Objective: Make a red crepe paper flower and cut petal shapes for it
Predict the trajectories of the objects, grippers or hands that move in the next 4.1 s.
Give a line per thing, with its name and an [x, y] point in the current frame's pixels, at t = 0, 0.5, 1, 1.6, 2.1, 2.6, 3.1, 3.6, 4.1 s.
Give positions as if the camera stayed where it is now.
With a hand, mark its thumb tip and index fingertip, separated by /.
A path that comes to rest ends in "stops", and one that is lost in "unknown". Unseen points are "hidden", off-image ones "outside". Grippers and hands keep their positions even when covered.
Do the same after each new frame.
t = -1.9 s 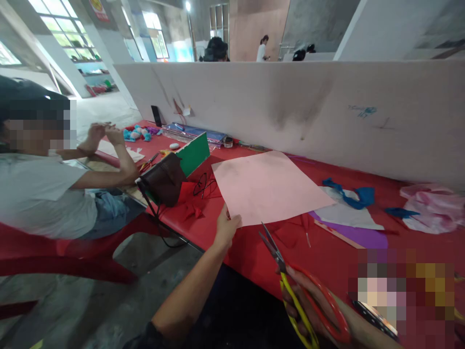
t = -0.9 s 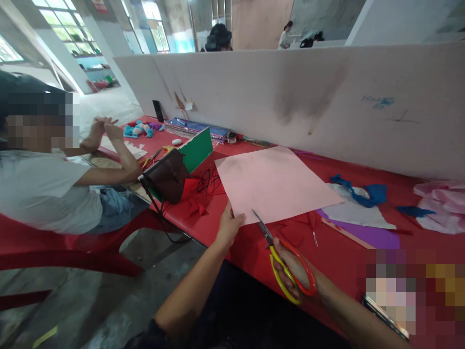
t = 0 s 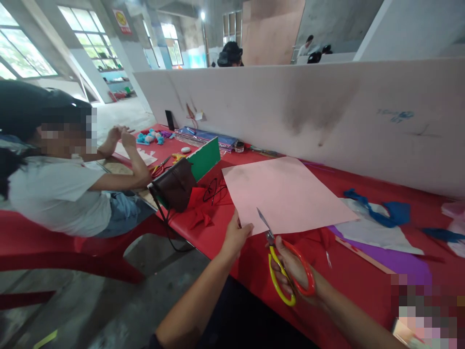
red and yellow scissors: [282, 257] [278, 247] [275, 238] [266, 223] [264, 218] [267, 221] [264, 217] [273, 211] [275, 202]
small pink paper strip: hidden hidden hidden hidden hidden hidden hidden [233, 218] [226, 210]
right hand: [277, 235]/[268, 249] [272, 226]/[276, 256] [270, 217]/[272, 247] [260, 205]/[257, 225] [257, 201]/[258, 218] [260, 203]/[263, 222] [258, 200]/[262, 222] [267, 197]/[265, 213] [270, 193]/[267, 206]

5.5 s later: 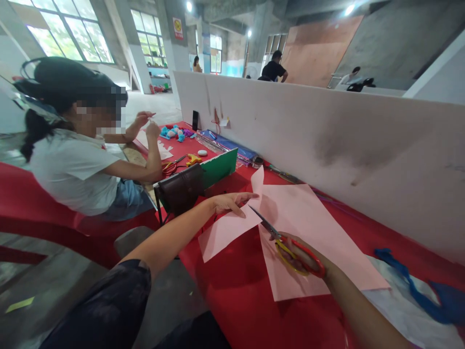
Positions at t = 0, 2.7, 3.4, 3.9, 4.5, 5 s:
large pink paper sheet: [311, 238] hidden [330, 204] stops
red and yellow scissors: [287, 246] hidden [389, 259] [384, 264] stops
small pink paper strip: [231, 225] [338, 252] [316, 239] [276, 286] [289, 289] [286, 295]

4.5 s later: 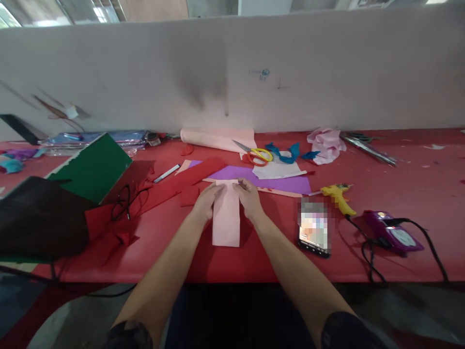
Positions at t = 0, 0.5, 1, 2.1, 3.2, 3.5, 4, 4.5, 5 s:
small pink paper strip: [227, 213] [226, 218] [227, 219] [224, 213] [225, 202] [229, 192] [229, 194] [228, 191] [230, 186]

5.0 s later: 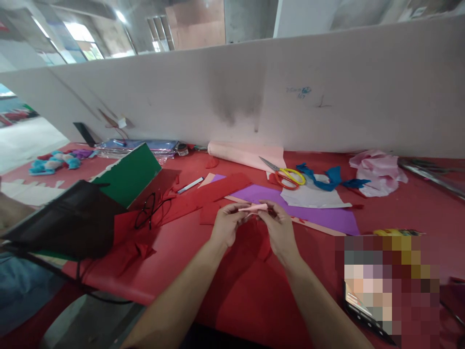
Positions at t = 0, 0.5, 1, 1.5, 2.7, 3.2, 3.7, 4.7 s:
small pink paper strip: [254, 207] [257, 209] [248, 206] [241, 207] [195, 196] [196, 193] [212, 202] [234, 208]
red crepe paper petal: hidden hidden [279, 216] [279, 216] [248, 218] [246, 217] [242, 203] [255, 206]
left hand: [250, 212]/[247, 206] [251, 213]/[256, 208] [250, 206]/[252, 203] [247, 204]/[247, 204] [197, 182]/[200, 192] [192, 182]/[205, 190] [228, 194]/[228, 199] [252, 209]/[246, 207]
right hand: [258, 210]/[259, 203] [256, 211]/[257, 205] [253, 211]/[251, 208] [249, 219]/[242, 214] [244, 220]/[243, 216] [242, 219]/[244, 218] [249, 205]/[252, 207] [253, 202]/[257, 203]

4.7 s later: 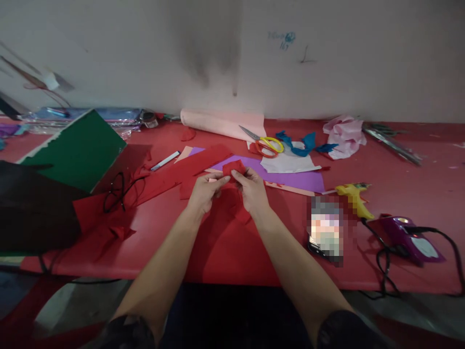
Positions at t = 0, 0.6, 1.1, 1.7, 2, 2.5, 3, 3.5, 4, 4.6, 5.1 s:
red crepe paper petal: [234, 174] [238, 165] [236, 166] [233, 168] [233, 170] stops
left hand: [232, 178]/[226, 178] [222, 160]/[223, 172] [231, 170]/[221, 177] [233, 171]/[218, 179] [233, 172]/[217, 180] [233, 172]/[215, 180] [233, 173]/[216, 179] [233, 172]/[217, 178] [233, 171]/[216, 180] stops
right hand: [233, 171]/[237, 172] [242, 165]/[241, 168] [238, 167]/[239, 168] [236, 168]/[237, 170] [238, 167]/[238, 173] [238, 167]/[238, 173] [241, 166]/[239, 173] [242, 166]/[240, 172] [237, 168]/[237, 171] stops

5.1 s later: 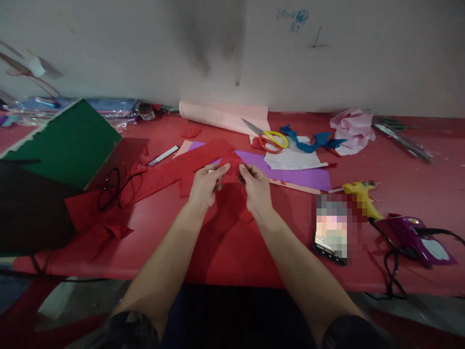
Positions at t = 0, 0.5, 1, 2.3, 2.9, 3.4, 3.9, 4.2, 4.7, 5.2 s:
small pink paper strip: [211, 171] [212, 172] [209, 170] [231, 164] [235, 164] [236, 166] [235, 165] [234, 167] [234, 169] [232, 172]
red crepe paper petal: [233, 169] [235, 167] [233, 168] [233, 178] [235, 176] [236, 178] [234, 177] [234, 180] [233, 182] [232, 186]
left hand: [233, 165]/[216, 175] [232, 161]/[221, 174] [230, 164]/[216, 177] [240, 171]/[240, 163] [241, 172]/[242, 159] [236, 165]/[238, 165] [234, 166]/[237, 162] [232, 168]/[234, 166] [229, 170]/[221, 174] [228, 174]/[224, 173]
right hand: [241, 164]/[240, 168] [244, 164]/[244, 167] [249, 160]/[249, 163] [237, 169]/[239, 170] [240, 169]/[246, 167] [237, 169]/[242, 167] [239, 169]/[242, 165] [238, 172]/[242, 167] [236, 175]/[240, 168] [235, 180]/[240, 172]

